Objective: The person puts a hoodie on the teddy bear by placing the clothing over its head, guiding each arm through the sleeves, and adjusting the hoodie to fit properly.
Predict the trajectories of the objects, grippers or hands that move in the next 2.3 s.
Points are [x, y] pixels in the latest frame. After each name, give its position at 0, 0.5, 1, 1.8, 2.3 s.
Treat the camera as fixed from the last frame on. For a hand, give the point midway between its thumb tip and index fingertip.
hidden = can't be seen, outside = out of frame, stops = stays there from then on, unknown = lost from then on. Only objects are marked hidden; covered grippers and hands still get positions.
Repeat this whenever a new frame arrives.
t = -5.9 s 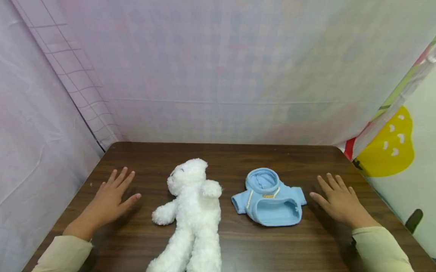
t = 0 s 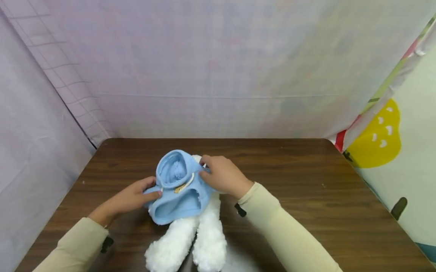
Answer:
white teddy bear: [200, 220] [210, 218] [231, 213] [233, 218] [228, 207]
light blue toy hoodie: [179, 189] [198, 186] [223, 180] [222, 186] hidden
left hand: [172, 187] [187, 182] [207, 172] [208, 180] unknown
right hand: [206, 169] [232, 176] [256, 177] [256, 177] unknown

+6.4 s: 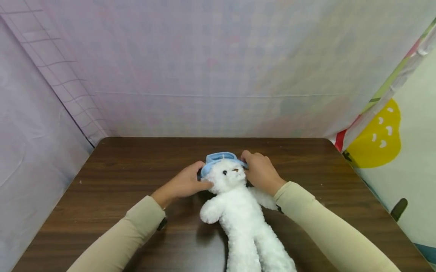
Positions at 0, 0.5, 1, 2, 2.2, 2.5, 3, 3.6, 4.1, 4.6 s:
white teddy bear: [241, 214] [238, 213] [237, 213] [233, 211] stops
light blue toy hoodie: [220, 157] [221, 158] [221, 159] [222, 161] [221, 163] [221, 165] [222, 167] [221, 169] [225, 172] [226, 169]
left hand: [217, 178] [213, 180] [210, 181] [219, 175] [217, 180] [214, 182] [216, 186] [221, 197] [221, 199] [225, 194]
right hand: [247, 165] [243, 168] [243, 169] [238, 173] [238, 175] [243, 178] [245, 181] stops

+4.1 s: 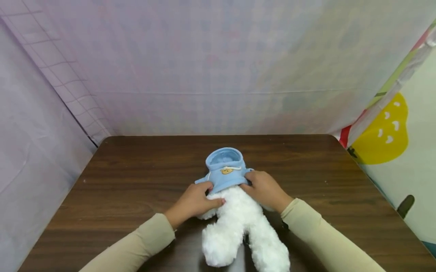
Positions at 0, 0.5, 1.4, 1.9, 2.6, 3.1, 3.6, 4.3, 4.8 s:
white teddy bear: [238, 209] [237, 208] [234, 207] [233, 207] [227, 195] [224, 196] [224, 198] [225, 199] [230, 198]
left hand: [222, 197] [226, 192] [233, 198] [233, 197] [227, 184] [224, 189] [223, 191] [224, 188] [225, 185]
right hand: [248, 184] [247, 182] [244, 195] [242, 195] [237, 178] [236, 185] [236, 187] [235, 184] [246, 172]

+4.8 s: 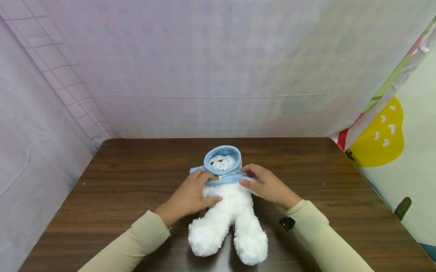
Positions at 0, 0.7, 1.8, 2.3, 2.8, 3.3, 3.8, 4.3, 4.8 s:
white teddy bear: [230, 200] [230, 199] [246, 203] [233, 200] [228, 194] [224, 192] stops
light blue toy hoodie: [222, 176] [222, 173] [227, 151] [224, 156] stops
left hand: [225, 187] [230, 191] [239, 183] [218, 173] [227, 188] [224, 178] [224, 180] [221, 179] [222, 177]
right hand: [246, 174] [248, 184] [241, 175] [236, 181] [242, 181] [235, 173] [235, 175] [235, 176] [236, 173]

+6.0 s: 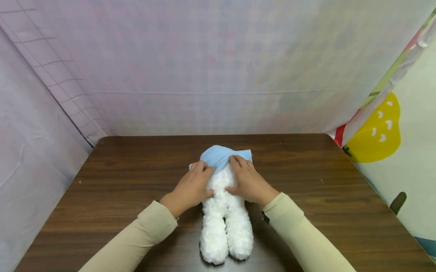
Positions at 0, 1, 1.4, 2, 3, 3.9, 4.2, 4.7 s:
light blue toy hoodie: [220, 157] [221, 163] [221, 165] [223, 170] [224, 172] stops
left hand: [222, 178] [219, 185] [215, 185] [216, 189] [226, 178] [224, 182] [224, 186] [221, 185]
right hand: [233, 171] [236, 185] [239, 184] [243, 190] [238, 172] [241, 185] [241, 182] [255, 173]

